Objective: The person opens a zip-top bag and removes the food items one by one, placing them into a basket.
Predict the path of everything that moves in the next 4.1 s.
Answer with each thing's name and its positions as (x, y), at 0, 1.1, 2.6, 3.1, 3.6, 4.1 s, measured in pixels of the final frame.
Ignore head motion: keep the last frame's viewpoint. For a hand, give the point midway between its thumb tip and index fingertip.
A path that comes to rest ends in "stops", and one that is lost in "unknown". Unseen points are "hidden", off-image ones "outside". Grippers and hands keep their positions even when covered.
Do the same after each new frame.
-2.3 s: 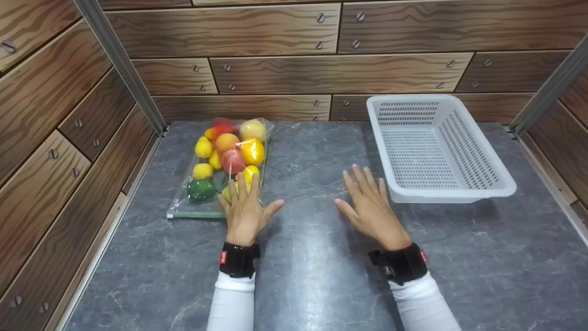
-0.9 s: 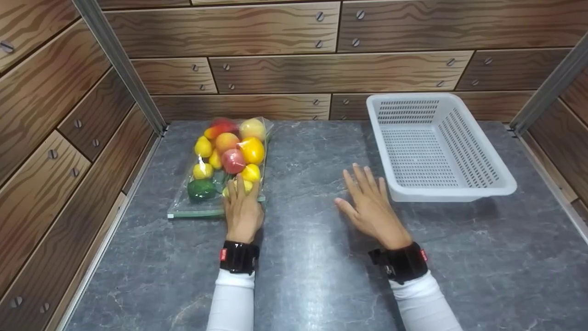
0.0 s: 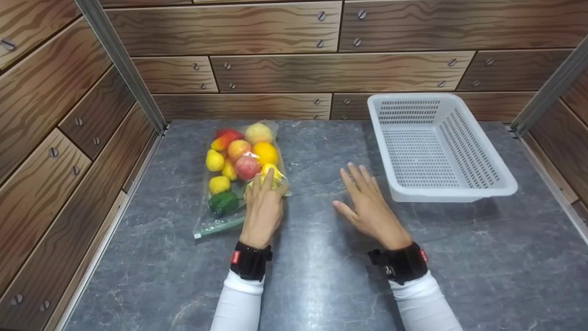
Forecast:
clear zip-top bag of fruit: (240, 175) (263, 188) (302, 173) (304, 174) (313, 177) (310, 181)
yellow-green pear: (256, 189) hidden (326, 184) (332, 181) (343, 177) (339, 194)
yellow lemon: (270, 173) (294, 181) hidden hidden hidden hidden
left hand: (294, 196) (320, 202) (289, 189) (302, 190) stops
right hand: (346, 190) (330, 204) (378, 187) (361, 190) (373, 183) (362, 204)

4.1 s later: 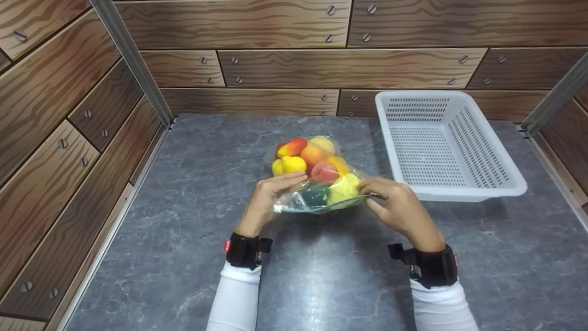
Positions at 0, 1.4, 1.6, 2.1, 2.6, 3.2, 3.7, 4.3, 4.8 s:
yellow-green pear: (345, 190) (341, 195) (340, 196) hidden hidden hidden hidden (333, 196) (334, 191)
left hand: (309, 189) (298, 200) (299, 199) (308, 204) (304, 206) (311, 209) (299, 199) (288, 190) (284, 187)
right hand: (368, 201) (372, 203) (371, 200) (316, 202) (292, 200) (304, 199) (314, 199) (353, 199) (371, 196)

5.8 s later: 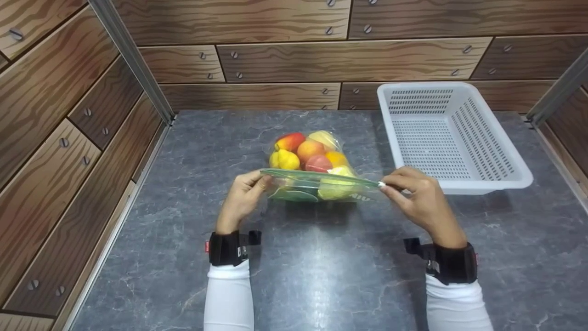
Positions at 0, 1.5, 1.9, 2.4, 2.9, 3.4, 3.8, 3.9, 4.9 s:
yellow-green pear: (336, 184) (337, 187) (340, 188) (342, 173) (340, 194) (335, 200) (335, 203) stops
left hand: (284, 183) (285, 182) (295, 198) (296, 185) (300, 190) (300, 200) (301, 201) (300, 202) (298, 196)
right hand: (388, 189) (396, 191) (397, 190) (399, 181) (373, 201) (360, 169) (356, 179) (358, 182) (346, 203)

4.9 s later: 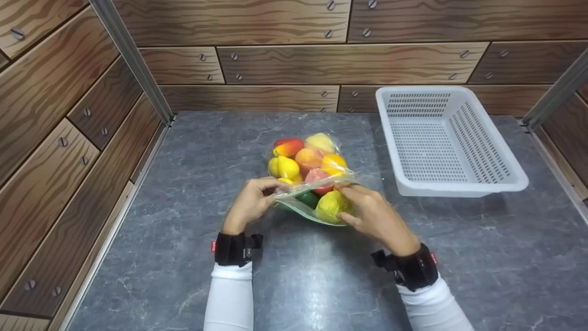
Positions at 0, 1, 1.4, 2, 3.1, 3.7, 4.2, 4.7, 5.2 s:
yellow-green pear: (334, 207) (334, 209) (334, 205) (336, 200) (380, 176) (413, 161) (425, 159) (419, 164) (417, 167)
right hand: (344, 205) (341, 211) (341, 205) (346, 204) (391, 182) (422, 166) (431, 162) (424, 166) (421, 168)

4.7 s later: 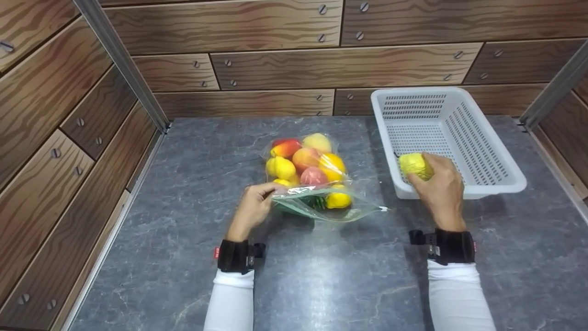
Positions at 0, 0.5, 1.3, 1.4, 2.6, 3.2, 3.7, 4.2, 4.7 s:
right hand: (421, 168) (418, 171) (409, 170) (397, 176) (338, 207) (345, 206) stops

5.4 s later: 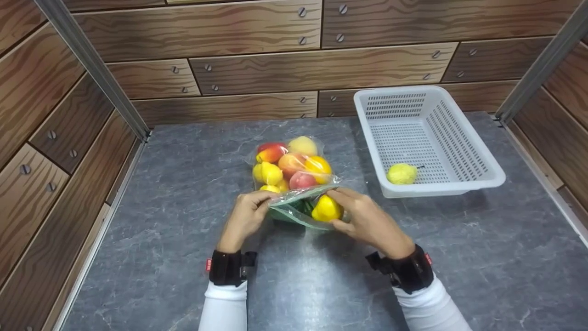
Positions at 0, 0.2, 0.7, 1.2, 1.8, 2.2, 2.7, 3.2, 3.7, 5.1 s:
yellow lemon: (327, 208) (332, 205) (380, 169) (404, 165) (402, 169) (407, 168) (396, 172) (398, 178) stops
right hand: (335, 209) (342, 206) (389, 175) (412, 169) (411, 171) (415, 170) (400, 176) (393, 175) (348, 205) (314, 200)

